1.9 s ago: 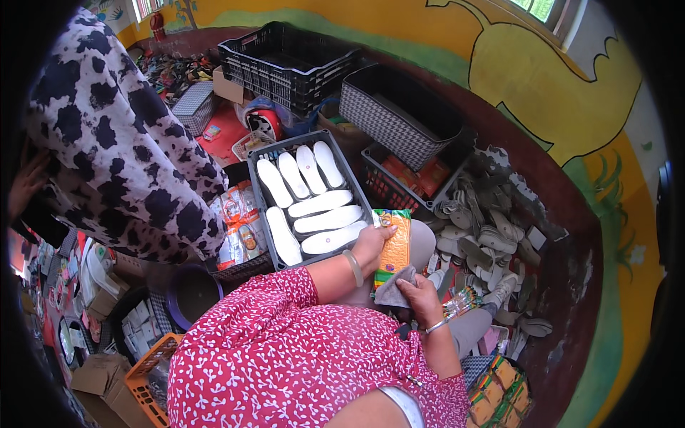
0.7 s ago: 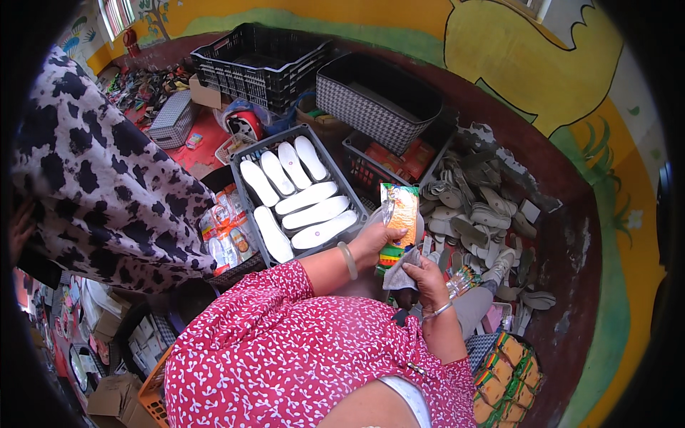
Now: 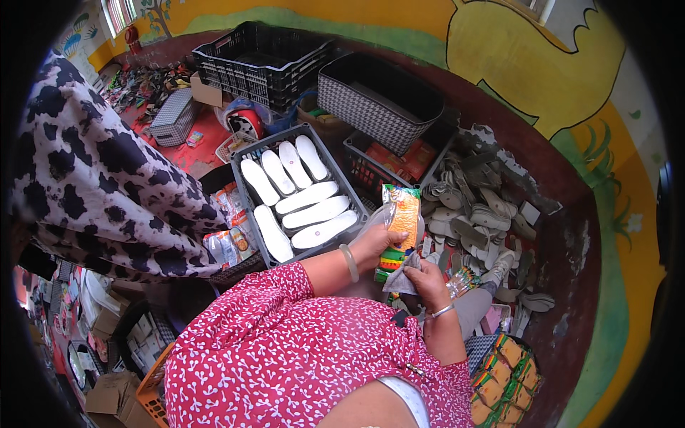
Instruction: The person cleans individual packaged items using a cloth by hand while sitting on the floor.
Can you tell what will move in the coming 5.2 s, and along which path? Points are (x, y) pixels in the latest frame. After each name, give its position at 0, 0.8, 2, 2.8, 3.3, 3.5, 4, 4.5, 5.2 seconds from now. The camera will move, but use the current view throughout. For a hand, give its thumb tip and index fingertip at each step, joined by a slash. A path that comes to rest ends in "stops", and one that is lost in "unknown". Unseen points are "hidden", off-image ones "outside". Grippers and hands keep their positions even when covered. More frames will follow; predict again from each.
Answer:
packaged orange insoles: (399, 229) (404, 238) (400, 253) (403, 259) (408, 253) (403, 247) stops
gray cleaning cloth: (401, 276) (409, 283) (601, 321) (567, 356) (581, 349) (593, 332) (594, 343) (582, 347) (529, 356)
left hand: (407, 234)/(412, 230) (412, 239)/(417, 233) (405, 257)/(410, 249) (412, 261)/(413, 259) (416, 254)/(417, 252) (411, 249)/(413, 247) stops
right hand: (405, 269)/(399, 264) (414, 277)/(407, 273) (609, 330)/(612, 299) (593, 373)/(606, 344) (587, 392)/(604, 374) (600, 379)/(616, 364) (593, 389)/(609, 388) (570, 403)/(580, 419) outside

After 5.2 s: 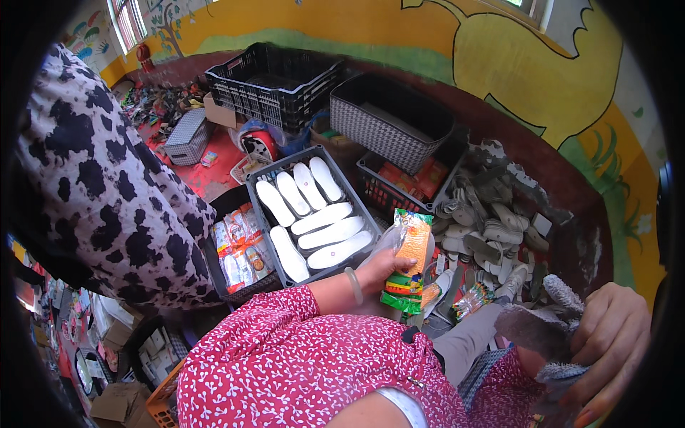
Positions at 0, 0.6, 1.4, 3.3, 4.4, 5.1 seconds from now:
packaged orange insoles: (408, 260) (407, 259) (419, 257) stops
gray cleaning cloth: (544, 326) (457, 291) (445, 250) hidden hidden hidden
left hand: (415, 261)/(419, 259) (415, 258)/(421, 254) (425, 258)/(433, 256) stops
right hand: (583, 407)/(577, 423) (489, 240)/(477, 245) (443, 253)/(447, 237) unknown

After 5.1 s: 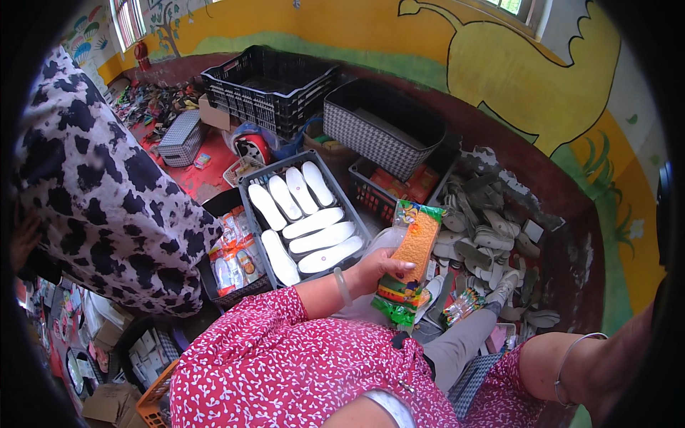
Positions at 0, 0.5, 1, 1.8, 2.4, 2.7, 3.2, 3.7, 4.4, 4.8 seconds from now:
packaged orange insoles: (409, 262) (407, 263) (406, 262) (419, 265) (403, 259) (426, 278) (441, 274) (442, 269) (436, 281) (413, 286)
gray cleaning cloth: hidden hidden hidden (434, 296) (428, 291) (449, 286) (484, 286) (437, 292) (442, 294) (451, 280)
left hand: (412, 266)/(423, 258) (412, 266)/(424, 260) (412, 265)/(424, 256) (416, 276)/(429, 267) (407, 263)/(420, 252) (422, 290)/(435, 281) (446, 279)/(451, 274) (438, 292)/(444, 281) (428, 298)/(437, 287) (407, 294)/(418, 285)

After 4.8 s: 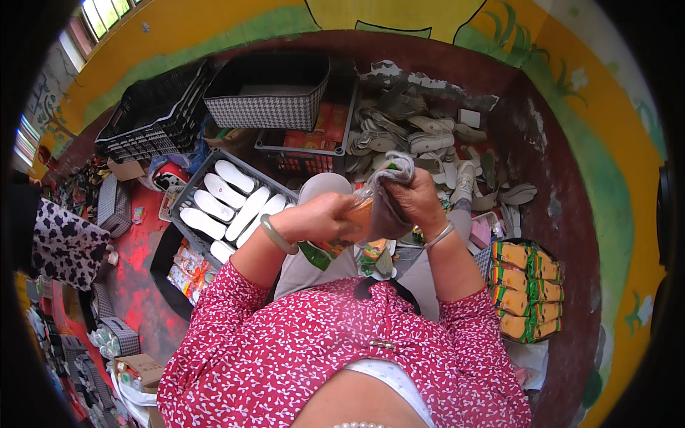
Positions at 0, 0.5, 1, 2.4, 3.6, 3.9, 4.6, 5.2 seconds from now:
packaged orange insoles: (356, 219) (363, 216) (338, 183) (356, 141) (314, 131) (329, 131) (313, 139) (352, 159)
gray cleaning cloth: (389, 195) (397, 201) (456, 166) (380, 187) (388, 205) (370, 209) (380, 220) (379, 209)
left hand: (354, 230)/(362, 215) (363, 228)/(369, 213) (340, 193)/(348, 173) (358, 133)/(367, 131) (293, 114)/(298, 107) (326, 130)/(332, 119) (298, 127)/(306, 116) (349, 146)/(362, 141)
right hand: (380, 182)/(380, 177) (401, 161)/(405, 169) (510, 167)/(474, 141) (368, 172)/(359, 162) (424, 190)/(394, 178) (376, 181)/(362, 170) (390, 198)/(385, 187) (368, 189)/(362, 188)

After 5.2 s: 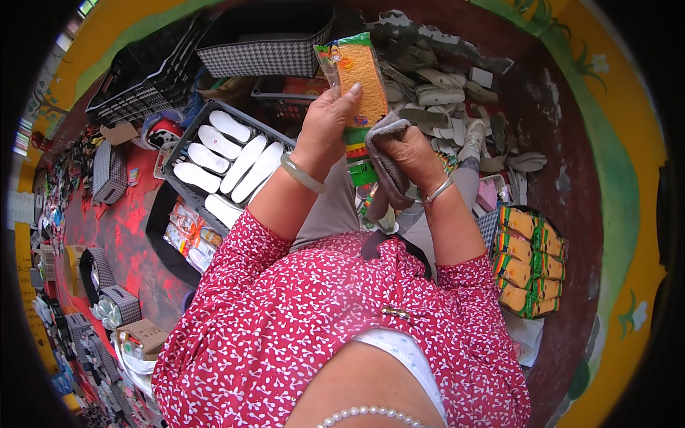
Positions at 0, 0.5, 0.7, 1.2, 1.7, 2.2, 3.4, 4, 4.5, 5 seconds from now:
packaged orange insoles: (359, 102) (360, 106) (354, 103) (322, 93) (346, 143) (384, 160) (389, 149) (384, 170) (379, 172) (391, 173)
gray cleaning cloth: (386, 158) (391, 167) (394, 173) (397, 187) (418, 132) (423, 135) (426, 135) (429, 133) (414, 130) (434, 127)
left hand: (356, 87)/(370, 83) (356, 84)/(371, 83) (345, 81)/(360, 79) (307, 73)/(324, 70) (347, 127)/(379, 145) (377, 131)/(408, 151) (383, 167)/(394, 153) (393, 125)/(397, 117) (394, 129)/(400, 118) (404, 132)/(409, 123)
right hand: (376, 135)/(368, 134) (383, 144)/(374, 141) (383, 151)/(374, 147) (398, 165)/(389, 158) (440, 116)/(408, 100) (432, 112)/(429, 105) (438, 119)/(432, 109) (424, 123)/(427, 116) (411, 131)/(409, 115) (423, 114)/(424, 108)

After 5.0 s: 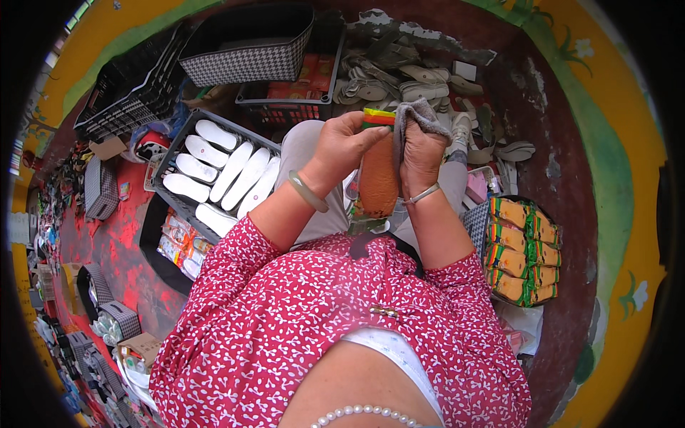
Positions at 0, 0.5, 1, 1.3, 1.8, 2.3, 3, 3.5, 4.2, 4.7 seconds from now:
packaged orange insoles: (375, 171) (374, 170) (355, 174) (351, 189) (364, 175) (352, 152) (374, 159) (357, 132) (346, 118) (334, 98)
gray cleaning cloth: (415, 123) (415, 124) (421, 109) (383, 136) (411, 128) (422, 143) (426, 129) (424, 147) (382, 188) (379, 172)
left hand: (385, 130)/(390, 120) (383, 124)/(389, 118) (378, 136)/(382, 131) (381, 152)/(384, 147) (371, 171)/(370, 167) (353, 148)/(356, 150) (377, 151)/(381, 154) (355, 121)/(359, 113) (341, 101)/(343, 95) (325, 90)/(326, 82)
right hand: (404, 111)/(405, 105) (411, 109)/(411, 107) (396, 119)/(400, 97) (378, 132)/(368, 133) (407, 114)/(402, 116) (444, 127)/(420, 114) (419, 114)/(418, 109) (445, 135)/(421, 125) (378, 158)/(372, 150) (396, 139)/(376, 131)

